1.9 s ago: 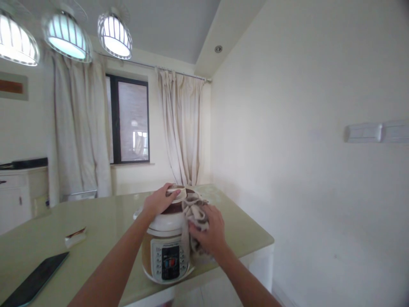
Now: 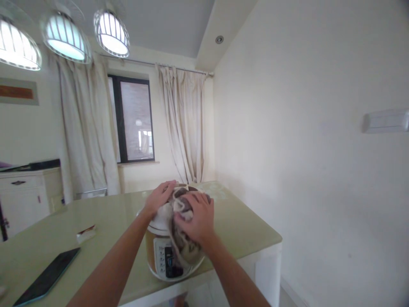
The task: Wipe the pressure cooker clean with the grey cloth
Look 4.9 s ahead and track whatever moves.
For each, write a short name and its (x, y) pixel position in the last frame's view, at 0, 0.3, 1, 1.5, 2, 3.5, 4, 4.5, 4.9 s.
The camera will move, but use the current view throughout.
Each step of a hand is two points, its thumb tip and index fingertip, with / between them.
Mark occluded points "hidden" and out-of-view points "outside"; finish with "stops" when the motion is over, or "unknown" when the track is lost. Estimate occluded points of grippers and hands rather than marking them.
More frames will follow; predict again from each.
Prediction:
grey patterned cloth: (187, 225) (180, 213) (174, 218) (150, 205) hidden (139, 218) (161, 216) (149, 215) (149, 214)
left hand: (174, 180)/(176, 182) (154, 175)/(164, 177) (180, 209)/(184, 195) (157, 185)/(156, 185) unknown
right hand: (176, 213)/(181, 199) (168, 203)/(175, 191) (188, 176)/(186, 174) (177, 183)/(183, 189) (172, 185)/(179, 184) (175, 185)/(178, 182) (176, 182)/(173, 182) (174, 185)/(176, 183) (176, 183)/(175, 185)

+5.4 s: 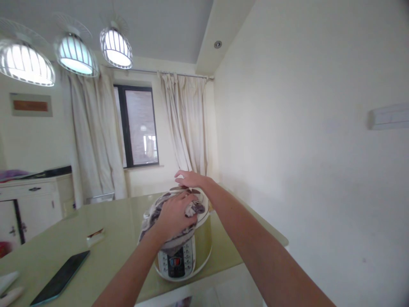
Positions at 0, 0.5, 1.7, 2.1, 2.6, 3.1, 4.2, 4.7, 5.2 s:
grey patterned cloth: (174, 218) (177, 220) (144, 224) (154, 260) (181, 253) (144, 221) (190, 232) (157, 216) (145, 258)
left hand: (192, 213)/(196, 203) (198, 208)/(199, 196) (149, 207)/(145, 205) (150, 244)/(146, 240) (193, 251)/(205, 241) (155, 202)/(152, 195) (187, 224)/(190, 212) (150, 209)/(145, 199) (149, 248)/(150, 242)
right hand: (175, 182)/(175, 184) (173, 186)/(179, 189) (172, 191)/(175, 189) (169, 194)/(175, 189) (173, 189)/(174, 189) (179, 182)/(178, 189) (183, 177)/(177, 185) (181, 180)/(176, 187) (178, 183)/(174, 190)

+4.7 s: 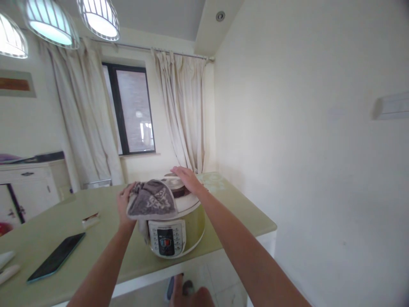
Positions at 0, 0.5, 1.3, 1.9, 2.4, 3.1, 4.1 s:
grey patterned cloth: (150, 202) (139, 240) (175, 230) (158, 229) (174, 223) (180, 229) (200, 180)
left hand: (142, 195)/(137, 185) (143, 231)/(144, 226) (190, 234)/(198, 224) (161, 231)/(160, 221) (177, 228)/(182, 222) (172, 238)/(173, 215) (176, 178)/(177, 174)
right hand: (174, 167)/(169, 174) (170, 170)/(167, 177) (167, 172)/(166, 178) (168, 171)/(166, 177) (170, 171)/(168, 175) (172, 241)/(181, 215) (193, 177)/(192, 173)

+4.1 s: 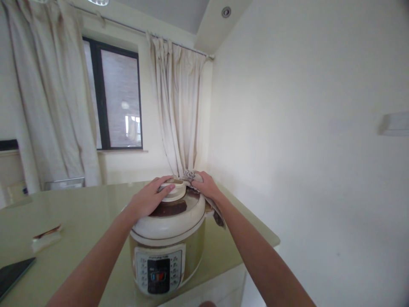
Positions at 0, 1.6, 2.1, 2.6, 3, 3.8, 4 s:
grey patterned cloth: (199, 186) (181, 199) (176, 214) (176, 216) (197, 199) (197, 208) hidden
left hand: (173, 185)/(173, 179) (158, 171)/(170, 183) (154, 170)/(167, 178) (153, 172)/(166, 181) (159, 174)/(167, 177) stops
right hand: (192, 182)/(190, 178) (173, 187)/(174, 180) (163, 229)/(168, 201) (166, 207)/(168, 192) (187, 182)/(187, 177) (188, 186)/(190, 181) unknown

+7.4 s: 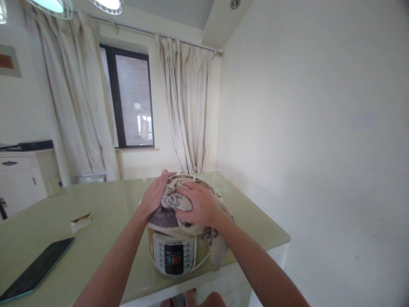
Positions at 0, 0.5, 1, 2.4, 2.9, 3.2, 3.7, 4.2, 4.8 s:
grey patterned cloth: (185, 209) (182, 136) (179, 198) (149, 189) (156, 186) (138, 226) (173, 220) (189, 265) (206, 222)
left hand: (167, 170)/(177, 174) (187, 188)/(167, 158) (182, 194)/(177, 169) (155, 191)/(154, 185) (161, 183)/(160, 184) (140, 222)/(141, 222) (177, 230)/(170, 216) (195, 283)/(197, 285) (222, 232)/(223, 227)
right hand: (176, 212)/(175, 196) (188, 118)/(194, 110) (176, 199)/(170, 187) (178, 175)/(177, 176) (177, 177)/(175, 178) (176, 177)/(176, 179) (176, 177)/(177, 179) (176, 178)/(177, 177) (174, 180)/(175, 174)

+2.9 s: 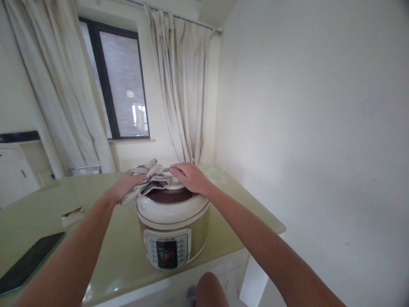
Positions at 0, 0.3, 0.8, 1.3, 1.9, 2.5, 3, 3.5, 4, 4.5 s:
grey patterned cloth: (147, 180) (129, 222) (165, 216) (183, 258) (201, 216) (164, 251) (198, 215) (200, 209) (203, 200) (187, 190)
left hand: (152, 176)/(152, 178) (131, 217)/(132, 217) (169, 226)/(161, 212) (189, 277)/(191, 277) (218, 226)/(218, 221) (163, 259)/(174, 248) (215, 219)/(215, 215) unknown
right hand: (169, 171)/(168, 171) (169, 170)/(169, 172) (168, 170)/(171, 172) (169, 171)/(170, 170) (167, 173)/(168, 167) (168, 176)/(174, 171) (175, 175)/(174, 168) (220, 254)/(220, 235) (205, 214)/(207, 188) (192, 181)/(193, 173)

